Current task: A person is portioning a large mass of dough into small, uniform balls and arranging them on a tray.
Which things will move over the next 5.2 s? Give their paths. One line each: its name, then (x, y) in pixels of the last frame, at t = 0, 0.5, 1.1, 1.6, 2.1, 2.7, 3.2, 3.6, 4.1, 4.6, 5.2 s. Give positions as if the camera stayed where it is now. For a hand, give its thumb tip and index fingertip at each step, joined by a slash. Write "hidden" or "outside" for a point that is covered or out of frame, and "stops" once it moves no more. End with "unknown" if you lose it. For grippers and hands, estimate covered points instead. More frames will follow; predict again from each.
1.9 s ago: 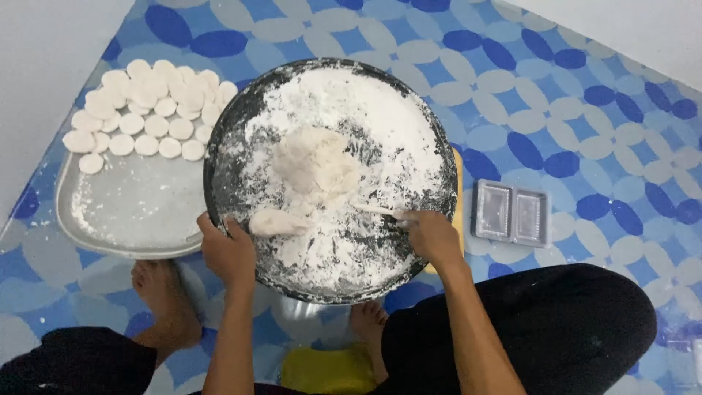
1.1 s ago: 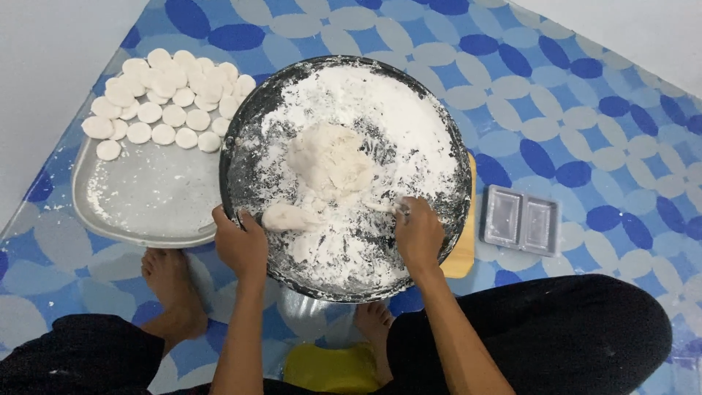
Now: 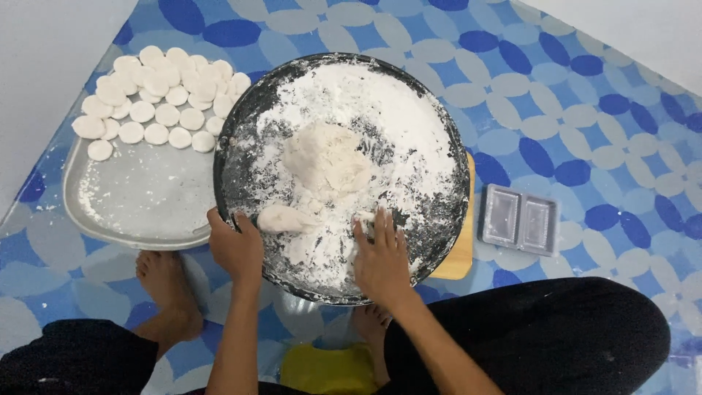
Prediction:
round black floured tray: (341, 179) (341, 179) (346, 179) (345, 182) (344, 182) (347, 182) (354, 188) stops
small piece of white dough: (366, 217) hidden hidden hidden hidden hidden (369, 241) (368, 252) (380, 258) (375, 227) (392, 228)
left hand: (234, 213)/(219, 208) (236, 214)/(218, 211) (234, 215)/(225, 206) (235, 215)/(226, 210) (234, 215)/(227, 208) (234, 214)/(230, 208) (242, 209)/(212, 195) (330, 232)/(337, 220) (361, 266)/(371, 250) (365, 234)/(357, 221) (388, 240)/(391, 211)
right hand: (359, 253)/(358, 222) (342, 221)/(374, 191) (398, 150)/(429, 126) (337, 267)/(359, 236) (385, 161)/(414, 134) (389, 167)/(413, 144) (348, 277)/(360, 241) (384, 261)/(384, 252) (397, 266)/(402, 255) (395, 238)/(395, 225) (403, 176)/(381, 159)

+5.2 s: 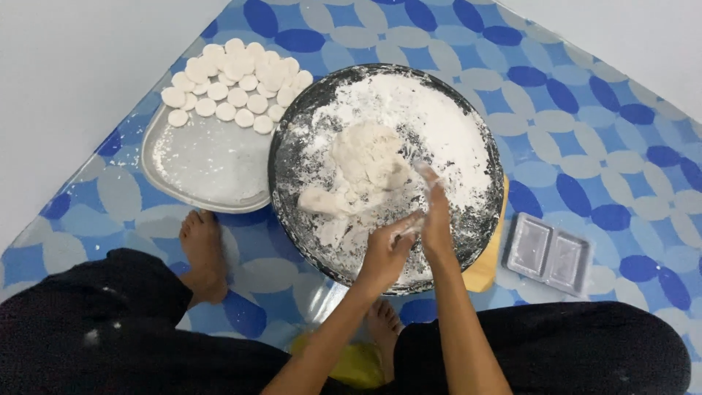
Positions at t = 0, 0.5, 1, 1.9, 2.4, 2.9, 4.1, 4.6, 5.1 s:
round black floured tray: (386, 179) (386, 179) (386, 179) (387, 184) (397, 188) stops
small piece of white dough: (417, 223) hidden hidden (347, 207) (356, 208) hidden hidden hidden (436, 221)
left hand: (411, 235)/(419, 210) (415, 176)/(406, 150) (442, 188)/(437, 156) (311, 170)/(367, 174) (369, 181)/(340, 155) (396, 158)/(400, 147) (451, 171)/(427, 133) (447, 174)/(425, 130) (424, 151)/(425, 128)
right hand: (435, 172)/(417, 160) (433, 244)/(418, 180) (499, 241)/(475, 163) (490, 203)/(509, 189) (495, 215)/(532, 200) (396, 193)/(413, 153) (543, 199)/(509, 130) (506, 204)/(505, 120) (437, 220)/(484, 152)

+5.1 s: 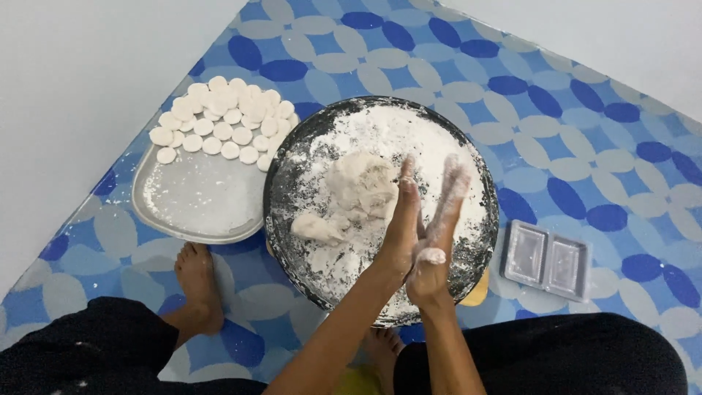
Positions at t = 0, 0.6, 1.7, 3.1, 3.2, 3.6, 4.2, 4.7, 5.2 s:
small piece of white dough: (421, 246) hidden (407, 243) (409, 224) (425, 225) (437, 248) (432, 244) (426, 243) (431, 247)
left hand: (404, 176)/(406, 149) (411, 178)/(404, 164) (382, 193)/(396, 163) (410, 200)/(408, 182) (424, 224)/(427, 209) (448, 254)/(442, 246) (437, 254)/(431, 254) (433, 248)/(428, 247) (431, 237)/(429, 246)
right hand: (419, 247)/(462, 175) (419, 245)/(416, 173) (404, 258)/(444, 168) (406, 234)/(410, 216) (415, 226)/(423, 211) (398, 250)/(420, 188) (400, 241)/(431, 181) (404, 247)/(408, 198) (400, 235)/(411, 192)

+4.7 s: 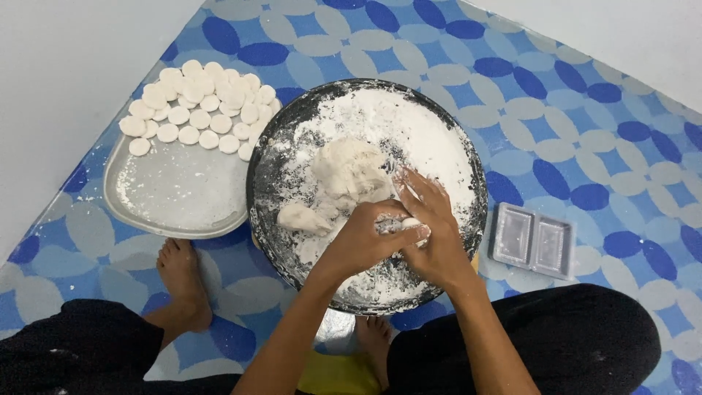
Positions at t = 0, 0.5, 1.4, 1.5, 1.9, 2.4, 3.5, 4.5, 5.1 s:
left hand: (422, 234)/(417, 232) (419, 222)/(417, 231) (423, 234)/(401, 254) (429, 237)/(396, 256) (415, 232)/(419, 233) (413, 236)/(399, 216) (407, 220)/(419, 219) (412, 227)/(397, 245) (413, 223)/(404, 218)
right hand: (392, 233)/(395, 184) (388, 222)/(398, 177) (381, 229)/(401, 177) (378, 230)/(395, 184) (386, 227)/(410, 174) (387, 231)/(405, 168) (384, 230)/(407, 165) (379, 223)/(382, 195) (380, 221)/(387, 202)

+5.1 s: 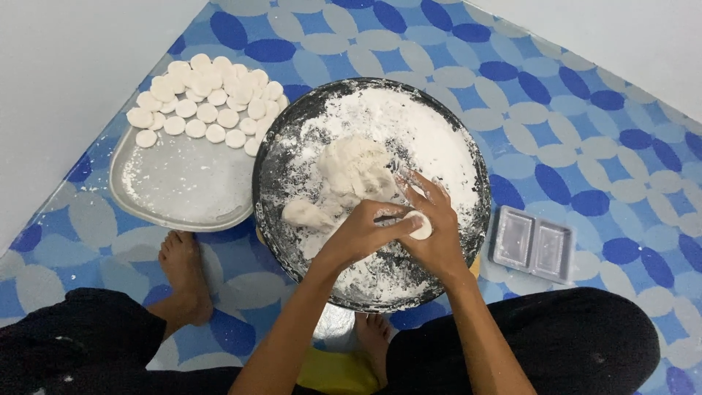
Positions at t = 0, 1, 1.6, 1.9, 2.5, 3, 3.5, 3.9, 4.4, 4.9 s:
small piece of white dough: (418, 225) (416, 228) (401, 193) (369, 215) (373, 225) (375, 226) (378, 223) (382, 228) (379, 223) (372, 219)
left hand: (419, 223)/(409, 218) (423, 221)/(421, 226) (395, 181)/(396, 174) (326, 166)/(368, 144) (320, 167)/(386, 154) (317, 177)/(382, 154) (335, 174)/(387, 157) (327, 166)/(390, 150) (350, 175)/(378, 173) (336, 164)/(385, 149)
right hand: (385, 220)/(392, 202) (381, 226)/(389, 192) (399, 208)/(403, 192) (375, 230)/(380, 215) (376, 252)/(394, 200) (402, 219)/(394, 193) (365, 240)/(377, 207) (374, 242)/(404, 201) (392, 213)/(398, 198) (390, 231)/(389, 207)

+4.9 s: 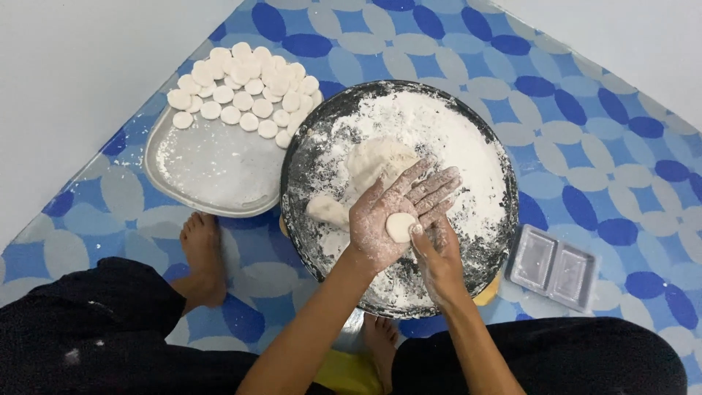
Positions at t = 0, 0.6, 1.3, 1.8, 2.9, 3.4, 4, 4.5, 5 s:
small piece of white dough: (401, 227) (400, 224) (440, 242) (443, 246) (435, 225) (410, 234) (452, 163) hidden hidden
left hand: (374, 169)/(424, 158) (353, 167)/(405, 155) (450, 236)/(446, 251) (445, 228)/(438, 252) (434, 223)/(427, 235) (412, 238)/(404, 237) (392, 223)/(392, 217) (387, 260)/(395, 238) (397, 266)/(388, 220)
right hand: (417, 241)/(418, 217) (396, 246)/(409, 210) (417, 238)/(427, 194) (414, 242)/(441, 183) (423, 247)/(451, 188) (422, 237)/(420, 229) (484, 185)/(481, 174) (446, 187)/(448, 158) (448, 195)/(443, 166)

